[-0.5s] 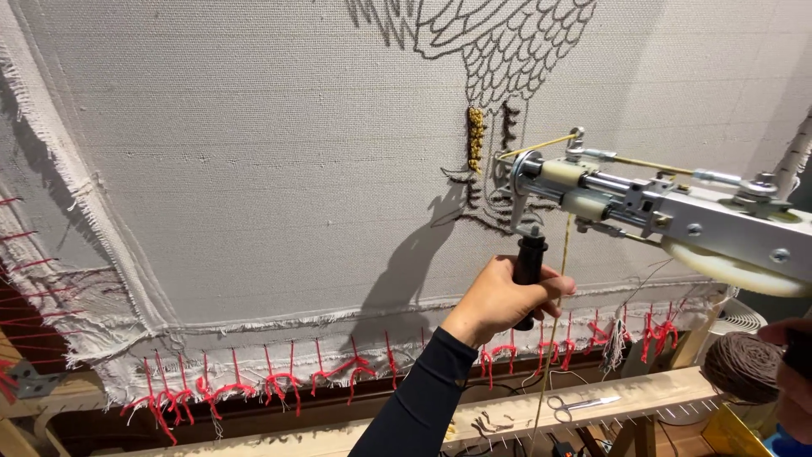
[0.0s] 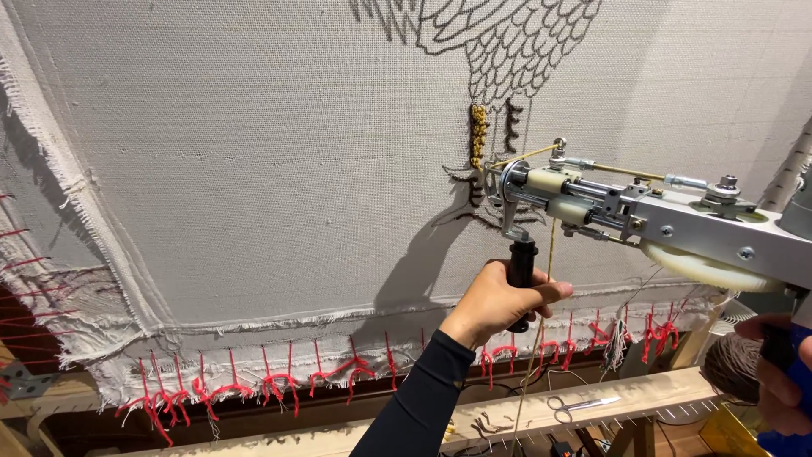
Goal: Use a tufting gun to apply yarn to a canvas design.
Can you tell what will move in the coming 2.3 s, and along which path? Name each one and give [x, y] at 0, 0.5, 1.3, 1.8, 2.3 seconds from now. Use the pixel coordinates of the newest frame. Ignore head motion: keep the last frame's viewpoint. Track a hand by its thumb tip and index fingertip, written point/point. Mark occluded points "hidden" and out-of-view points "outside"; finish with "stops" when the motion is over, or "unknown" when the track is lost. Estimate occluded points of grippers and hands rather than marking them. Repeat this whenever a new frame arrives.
silver tufting gun with blue grip: [679, 228] [649, 221] [639, 205] [688, 230] [705, 278]
left hand: [567, 293]/[553, 296] [552, 258]/[543, 274] [543, 238]/[537, 246] [560, 260]/[558, 276] [547, 298]/[544, 306]
right hand: [806, 337]/[736, 322] [745, 323]/[702, 320] [723, 305]/[696, 325] [775, 313]/[717, 304] outside/[785, 299]

